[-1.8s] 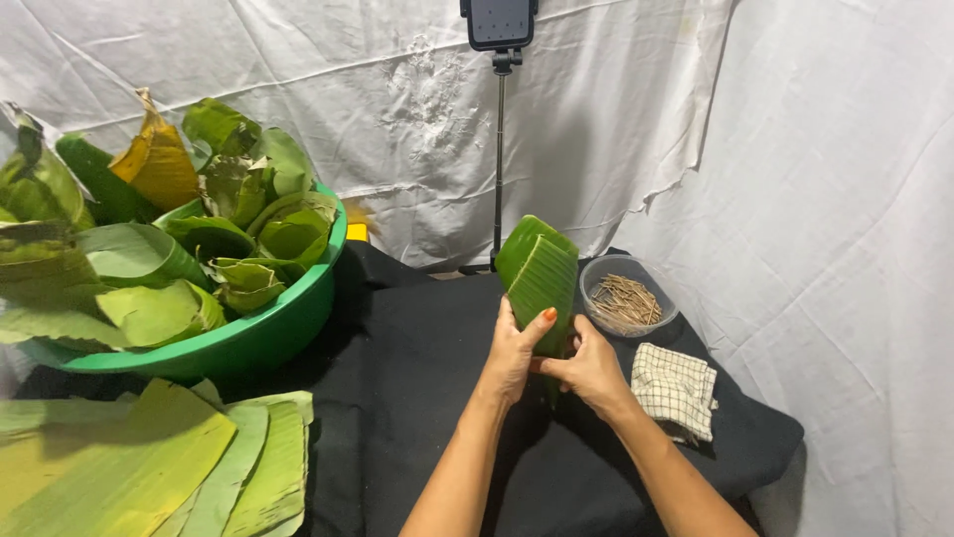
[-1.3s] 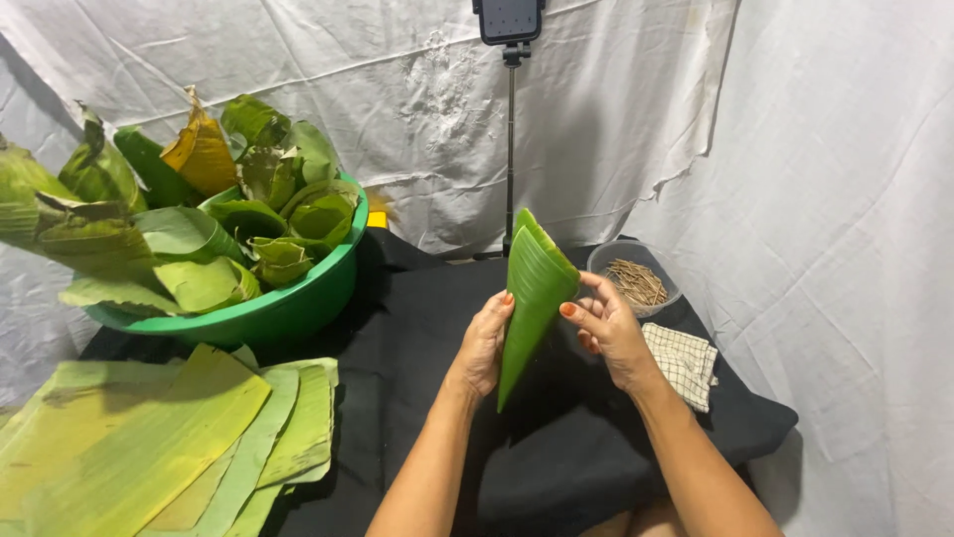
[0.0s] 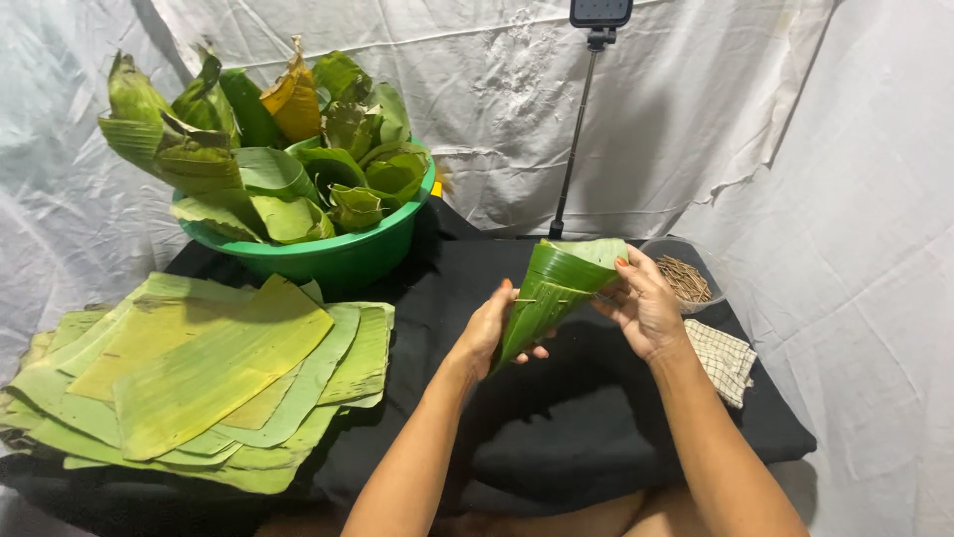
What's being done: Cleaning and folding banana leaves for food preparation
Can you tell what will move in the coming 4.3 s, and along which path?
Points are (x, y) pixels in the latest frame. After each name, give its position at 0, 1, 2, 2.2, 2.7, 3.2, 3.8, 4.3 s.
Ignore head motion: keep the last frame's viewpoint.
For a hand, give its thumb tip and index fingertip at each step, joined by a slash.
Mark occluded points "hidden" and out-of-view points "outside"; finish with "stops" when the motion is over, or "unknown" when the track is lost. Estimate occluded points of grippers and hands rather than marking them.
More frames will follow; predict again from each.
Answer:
rolled banana leaf cone: (549, 294) (537, 293) (507, 264) (511, 260) (522, 258) (560, 290) (560, 303) (471, 274)
left hand: (510, 278)/(540, 297) (519, 287)/(533, 303) (531, 297)/(507, 268) (527, 291)/(503, 262) (531, 293)/(514, 269) (543, 317)/(540, 281) (547, 358)/(546, 310) (534, 299)/(524, 293)
right hand: (617, 257)/(620, 245) (579, 269)/(581, 267) (546, 299)/(558, 285) (528, 310)/(537, 312) (536, 306)/(543, 313) (607, 264)/(590, 253) (585, 261)/(576, 244) (539, 328)/(532, 311)

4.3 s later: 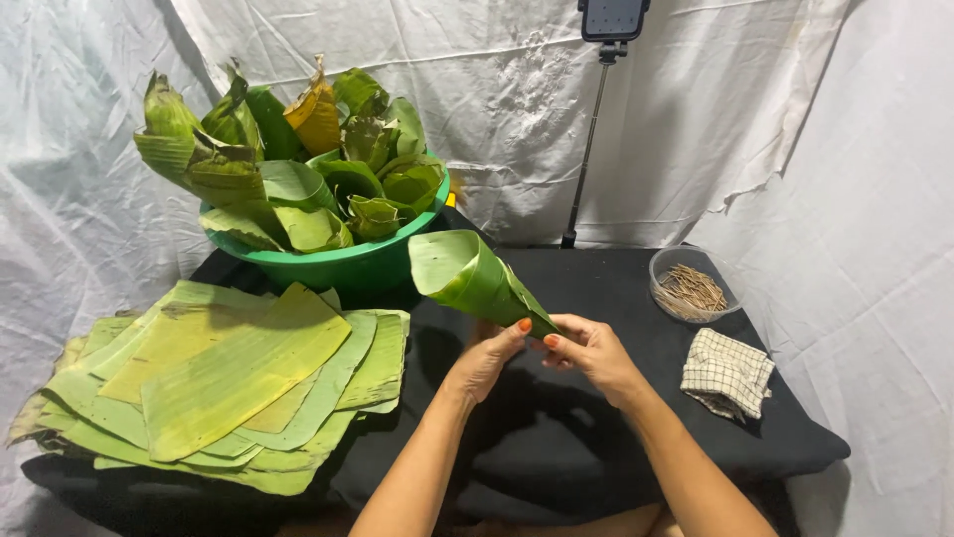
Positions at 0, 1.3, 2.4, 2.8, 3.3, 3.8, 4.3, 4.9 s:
rolled banana leaf cone: (477, 283) (411, 298) (260, 196) (265, 202) (266, 180) (266, 173) stops
left hand: (538, 308)/(529, 303) (319, 285)/(362, 263) (225, 210)/(200, 177) (207, 194)/(209, 187) (207, 178)/(209, 157) (233, 196)/(237, 166) (252, 184)/(264, 155) (249, 195)/(261, 175)
right hand: (544, 338)/(537, 320) (504, 304)/(502, 283) (303, 221)/(291, 192) (296, 228)/(305, 191) (281, 191)/(307, 155) (286, 196)/(304, 154) (296, 201)/(303, 141) (312, 220)/(309, 175)

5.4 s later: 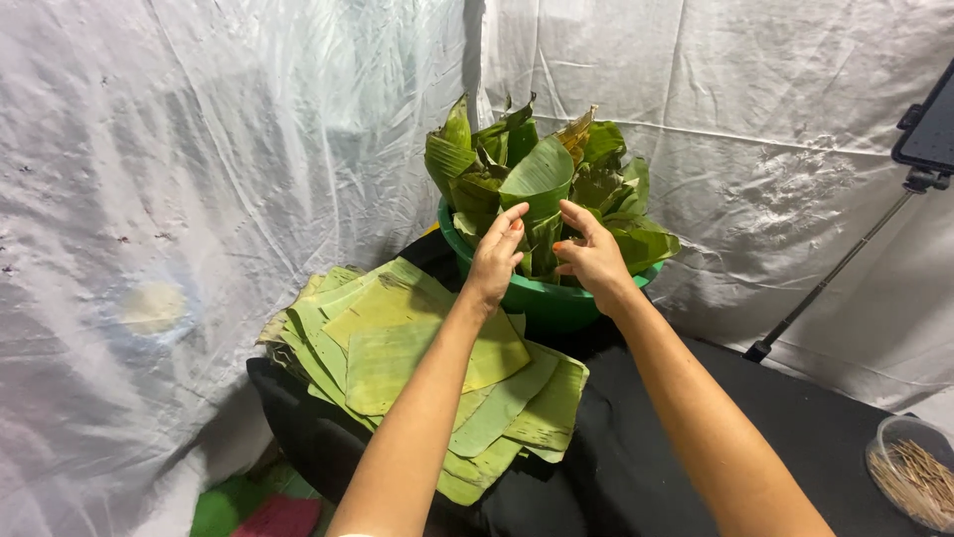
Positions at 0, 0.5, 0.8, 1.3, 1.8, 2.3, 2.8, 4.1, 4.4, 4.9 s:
pale green split banana leaf sheet: (492, 412) (492, 412) (492, 412) (492, 412) (492, 412) (492, 412) (492, 412) (413, 415) (423, 396) (421, 391)
yellow-green banana leaf sheet: (435, 361) (435, 361) (435, 361) (435, 361) (435, 361) (435, 361) (435, 361) (425, 337) stops
yellowish speckled banana leaf sheet: (377, 309) (377, 309) (377, 309) (377, 309) (377, 309) (377, 309) (377, 309) (430, 401) (426, 384) (427, 378)
left hand: (520, 223)/(525, 204) (511, 220)/(508, 197) (526, 225)/(529, 207) (519, 235)/(520, 211) (506, 242)/(509, 222) (495, 280)/(499, 256) (440, 293)/(436, 268) (359, 353)/(326, 334) (397, 365)/(389, 340) (402, 358)/(372, 333)
right hand: (557, 248)/(564, 200) (554, 252)/(566, 205) (545, 238)/(568, 189) (554, 255)/(568, 208) (559, 270)/(566, 221) (525, 330)/(524, 288) (534, 317)/(536, 273) (467, 395)/(482, 365) (448, 416)/(465, 362) (452, 426)/(458, 364)

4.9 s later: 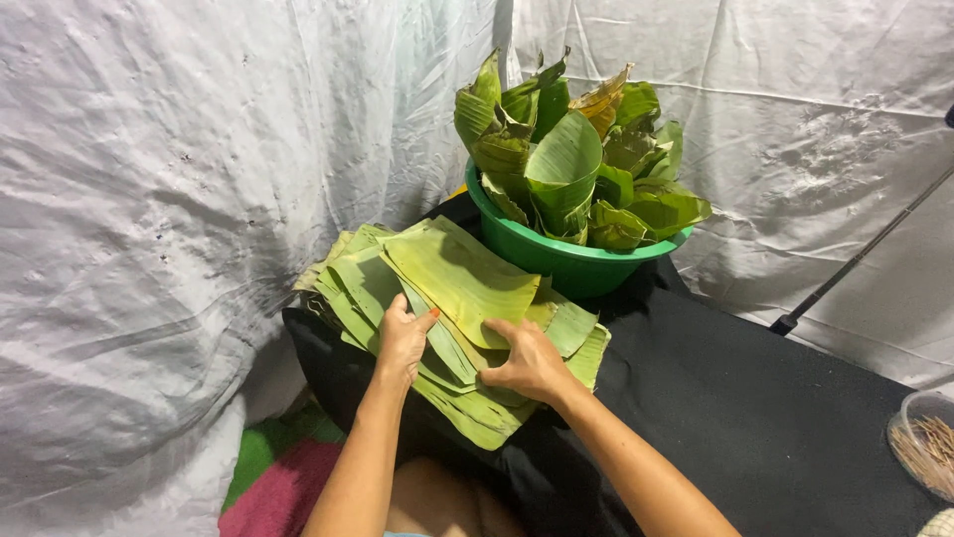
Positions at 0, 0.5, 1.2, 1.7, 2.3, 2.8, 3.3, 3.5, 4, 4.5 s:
pale green split banana leaf sheet: (447, 346) (452, 346) (454, 332) (395, 257) (504, 315) (499, 312) (505, 320) (520, 324) (586, 352) (682, 384)
yellow-green banana leaf sheet: (459, 279) (458, 280) (489, 278) (502, 278) hidden hidden hidden hidden (470, 288) (470, 288)
yellowish speckled banana leaf sheet: (455, 331) (461, 315) (469, 296) (540, 298) hidden hidden hidden hidden (405, 296) (405, 296)
left hand: (429, 315)/(400, 292) (445, 319)/(385, 272) (456, 313)/(452, 319) (343, 233)/(330, 249) (471, 325)/(432, 325) (414, 291)/(357, 273) (401, 309)/(400, 293) (416, 302)/(413, 298) (470, 327)/(488, 286) (563, 343)/(587, 312)
right hand: (478, 377)/(485, 321) (489, 360)/(488, 334) (521, 332)/(514, 328) (509, 353)/(498, 340) (571, 346)/(578, 324) (590, 344)/(595, 321) (590, 365)/(598, 335) (613, 369)/(621, 341) (680, 390)/(688, 367) (803, 431)/(816, 402)

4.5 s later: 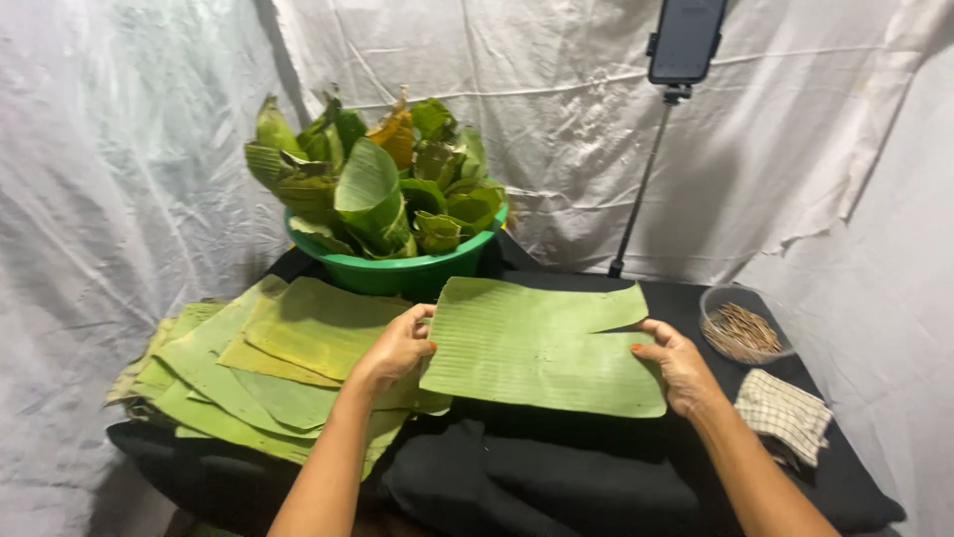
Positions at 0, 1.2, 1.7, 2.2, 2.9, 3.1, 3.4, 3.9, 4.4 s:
pale green split banana leaf sheet: (540, 348) (612, 369) (610, 364) (605, 357) (622, 376) (628, 375) (620, 374) (628, 377) (631, 376)
white checkered cloth: (784, 416) (784, 416) (784, 416) (784, 416) (618, 349) (596, 364) (703, 385) (598, 369) (593, 364)
left hand: (427, 349)/(441, 313) (528, 363)/(535, 339) (538, 338)/(546, 316) (517, 345)/(519, 319) (520, 355)/(540, 349) (518, 368)/(539, 354) (518, 368)/(535, 347) (515, 366)/(536, 346) (527, 361)/(538, 341)
right hand: (627, 350)/(631, 324) (652, 387)/(659, 366) (649, 388)/(658, 363) (723, 356)/(716, 352) (623, 373)/(603, 342) (579, 393)/(553, 365) (685, 403)/(662, 368) (565, 386)/(562, 353) (558, 378)/(553, 354)

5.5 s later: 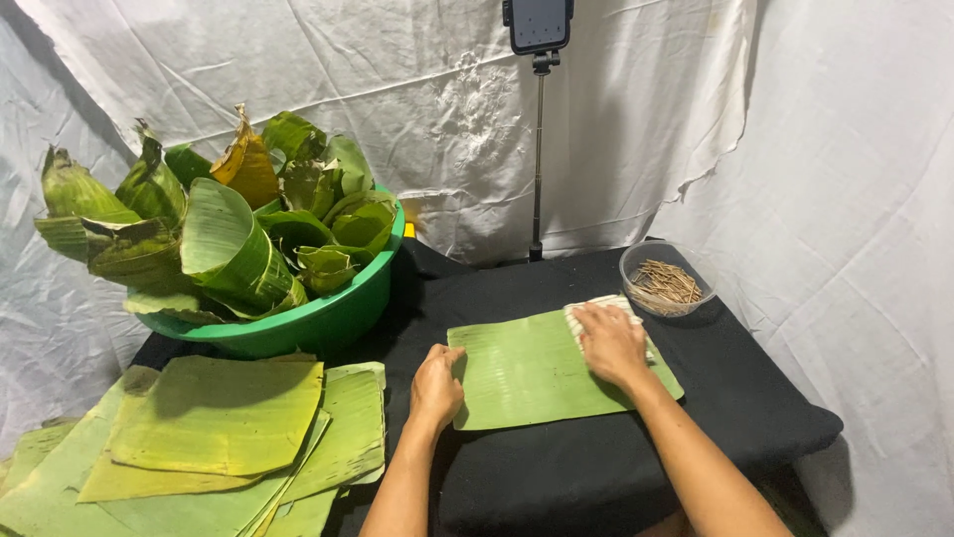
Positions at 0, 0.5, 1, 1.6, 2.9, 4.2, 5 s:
white checkered cloth: (605, 325) (528, 348) (522, 350) (583, 342) (597, 337) (513, 357) (557, 367)
right hand: (586, 337)/(572, 311) (509, 372)/(491, 347) (505, 373)/(490, 344) (561, 361)/(548, 331) (575, 353)/(561, 327) (498, 390)/(470, 358) (543, 391)/(512, 367)

